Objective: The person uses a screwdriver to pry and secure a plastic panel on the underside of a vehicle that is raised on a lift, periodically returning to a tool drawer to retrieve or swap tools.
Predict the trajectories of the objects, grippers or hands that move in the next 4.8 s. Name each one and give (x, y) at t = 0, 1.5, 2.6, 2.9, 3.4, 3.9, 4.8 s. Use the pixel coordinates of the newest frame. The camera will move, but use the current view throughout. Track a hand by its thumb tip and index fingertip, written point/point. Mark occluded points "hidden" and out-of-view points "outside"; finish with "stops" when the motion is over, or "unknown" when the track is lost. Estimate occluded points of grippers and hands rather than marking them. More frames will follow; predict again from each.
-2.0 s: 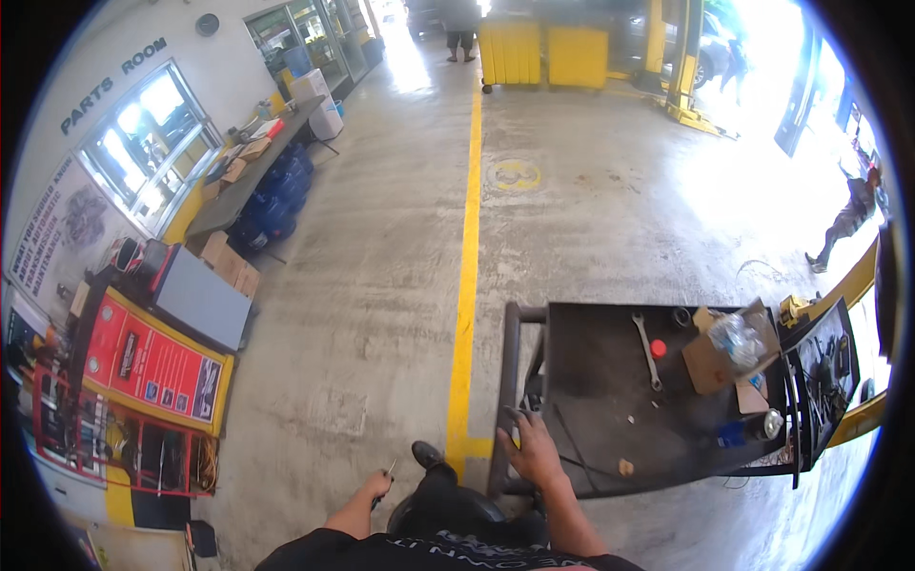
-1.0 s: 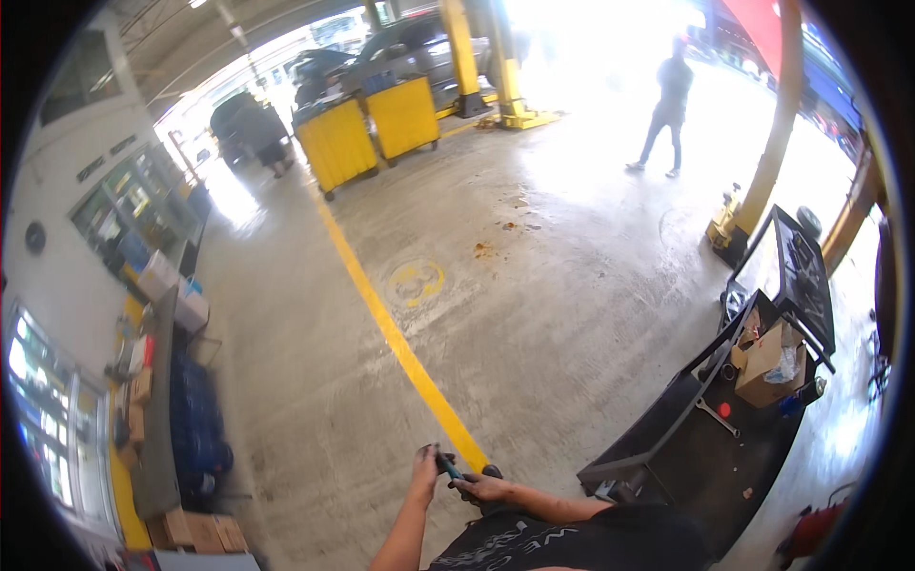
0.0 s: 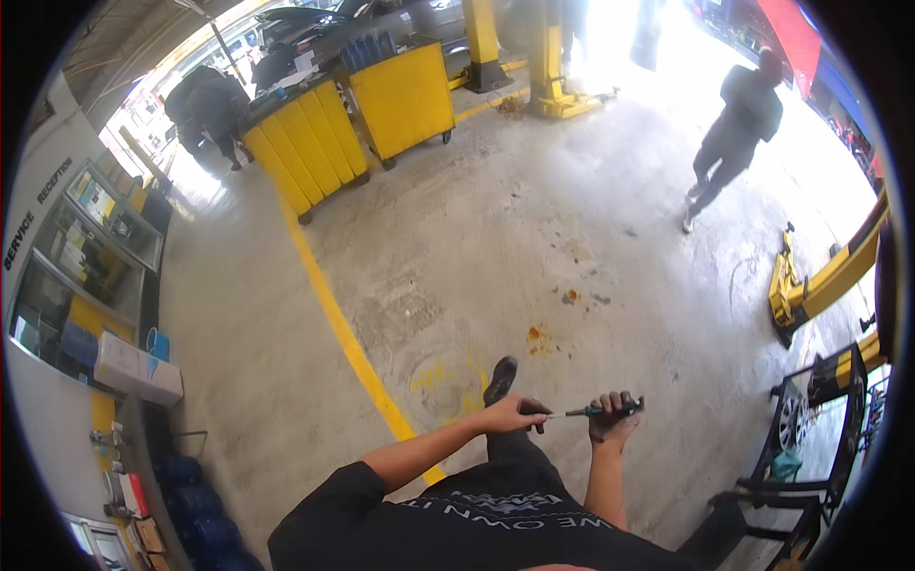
green-handled screwdriver: (595, 411) (544, 125) (474, 50) (440, 51) (391, 63) (361, 74) (373, 82)
left hand: (544, 418)/(547, 415) (476, 50)/(479, 53) (412, 35)/(410, 38) (401, 70)/(399, 74) (408, 87)/(406, 91) (407, 79)/(402, 81) (392, 67)/(396, 69)
right hand: (647, 396)/(627, 402) (537, 122)/(539, 123) (468, 49)/(471, 52) (439, 50)/(439, 52) (392, 59)/(390, 63) (364, 69)/(364, 74) (367, 80)/(369, 82)

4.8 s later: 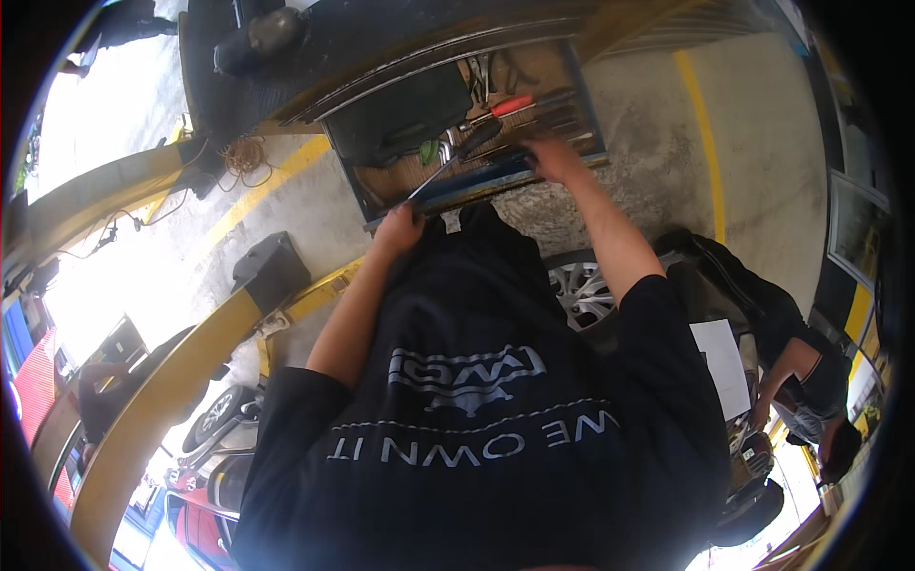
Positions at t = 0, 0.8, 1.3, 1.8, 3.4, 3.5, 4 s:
green-handled screwdriver: (509, 151) (527, 160) (527, 160) hidden hidden hidden hidden
blue-edged tool drawer: (463, 131) (464, 134) (465, 128) (482, 127) (462, 93) (445, 89) (445, 89)
left hand: (421, 216)/(411, 201) (423, 223)/(417, 202) (427, 221)/(412, 202) (424, 212)/(413, 202) (476, 129)/(477, 132) (468, 103)/(470, 108) (495, 134)/(493, 131)
right hand: (529, 162)/(521, 146) (557, 215)/(556, 210) (550, 186)/(543, 186) (536, 179)/(533, 181) (527, 112)/(520, 107) (562, 99)/(552, 91) (684, 32)/(670, 28)

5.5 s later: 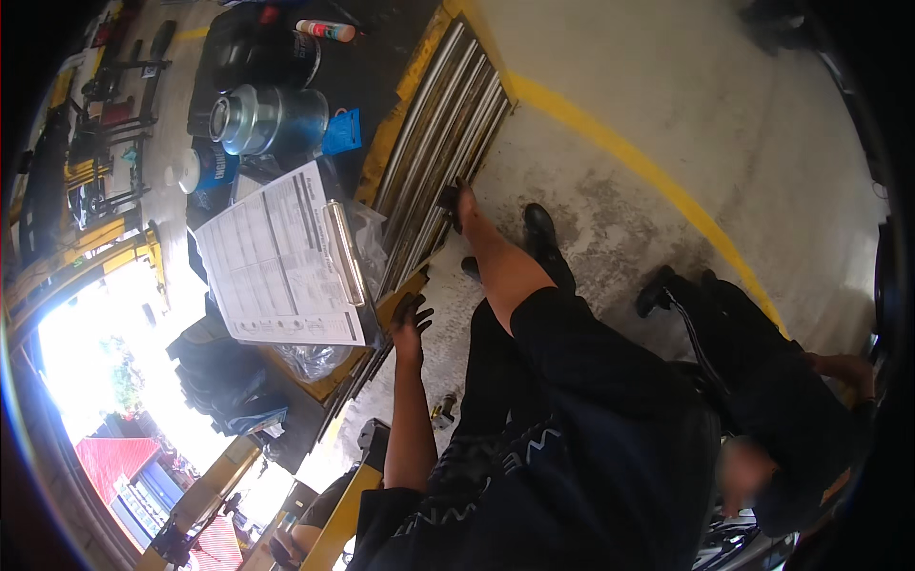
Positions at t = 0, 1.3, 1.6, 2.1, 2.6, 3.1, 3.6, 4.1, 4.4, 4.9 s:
red-handled forked pry tool: hidden (476, 101) (481, 97) (490, 90) (546, 165) (691, 207) outside outside outside outside
green-edged tool drawer: (452, 164) (510, 204) (507, 215) (534, 211) (519, 202) (480, 186) (456, 175) hidden hidden hidden
left hand: (412, 305)/(413, 294) (524, 332)/(519, 320) (526, 337)/(522, 326) (531, 338)/(529, 331) (514, 313)/(511, 307) (506, 237)/(497, 234) (484, 189)/(461, 191) (510, 53)/(514, 64) outside outside
right hand: (464, 179)/(448, 184) (577, 192)/(589, 186) (513, 113)/(508, 110) (506, 108)/(496, 104) (575, 143)/(568, 136) (670, 232)/(678, 226) outside outside outside outside

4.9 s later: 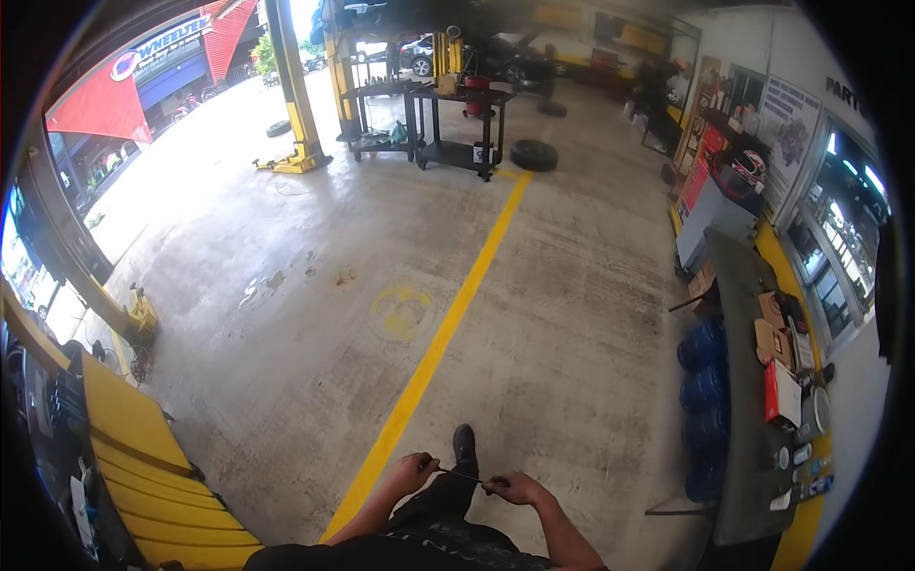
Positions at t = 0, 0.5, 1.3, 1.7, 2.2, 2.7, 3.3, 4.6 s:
red-handled forked pry tool: (472, 480) (575, 271) (591, 158) (607, 136) (594, 111) (573, 93) (536, 79) (478, 40)
left hand: (440, 464)/(434, 465) (565, 247)/(556, 253) (579, 148)/(577, 154) (597, 127)/(595, 129) (579, 107)/(578, 109) (564, 88)/(563, 91) (534, 84)/(531, 84) (461, 72)/(461, 73)
right hand: (486, 485)/(491, 488) (582, 286)/(582, 297) (597, 160)/(600, 169) (611, 140)/(611, 146) (598, 110)/(600, 114) (578, 95)/(578, 99) (540, 77)/(539, 79) (477, 39)/(477, 38)

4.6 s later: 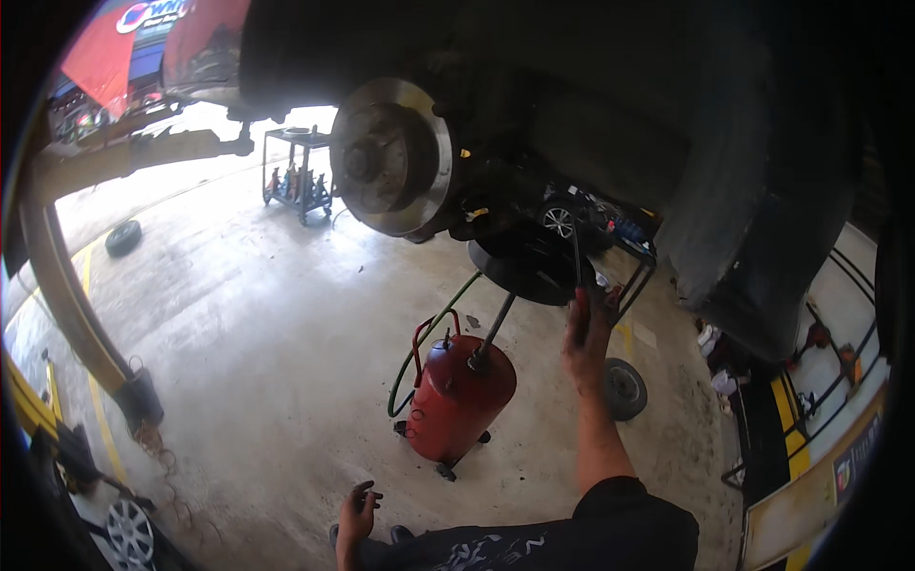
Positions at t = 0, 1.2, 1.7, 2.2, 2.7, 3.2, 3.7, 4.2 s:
red-handled forked pry tool: (579, 285) (654, 189) (656, 175) (664, 172) (661, 171) (662, 166) stops
left hand: (372, 494)/(371, 484) (595, 231)/(596, 193) (598, 188)/(593, 151) stops
right hand: (578, 304)/(584, 286) (654, 188)/(652, 193) (649, 184)/(654, 181) (661, 187)/(665, 160) (655, 181)/(658, 167) (658, 181)/(660, 172) (662, 177)/(668, 161) (658, 177)/(662, 174)

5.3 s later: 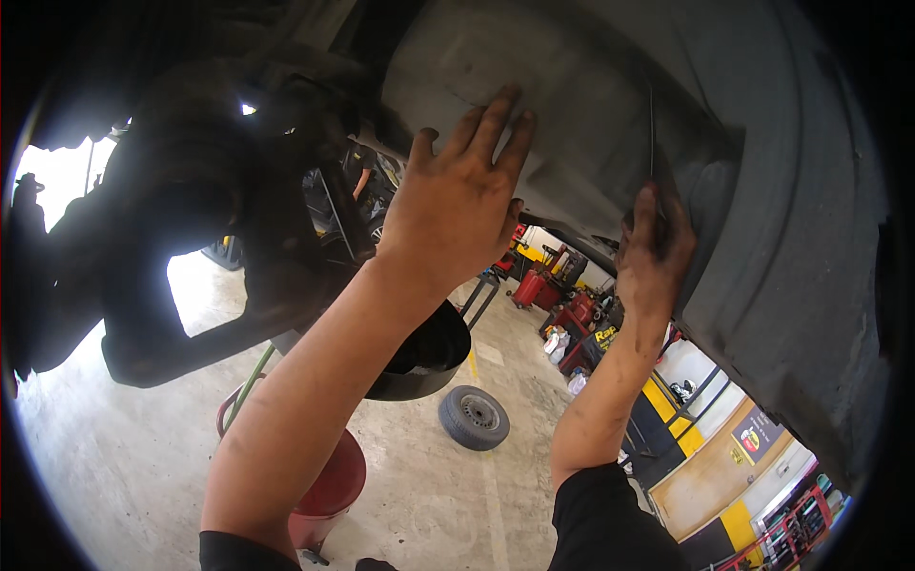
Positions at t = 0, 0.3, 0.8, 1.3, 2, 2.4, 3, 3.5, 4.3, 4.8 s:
red-handled forked pry tool: (653, 168) (651, 165) (640, 159) (639, 164) (639, 168) (636, 165) (634, 160) (624, 168) (634, 185) (652, 168)
right hand: (644, 186)/(639, 183) (639, 187)/(634, 183) (632, 186)/(617, 190) (629, 187)/(624, 173) (628, 186)/(615, 200) (626, 188)/(617, 172) (633, 173)/(616, 180) (613, 182)/(603, 169) (643, 185)/(619, 179) (645, 193)/(639, 170)

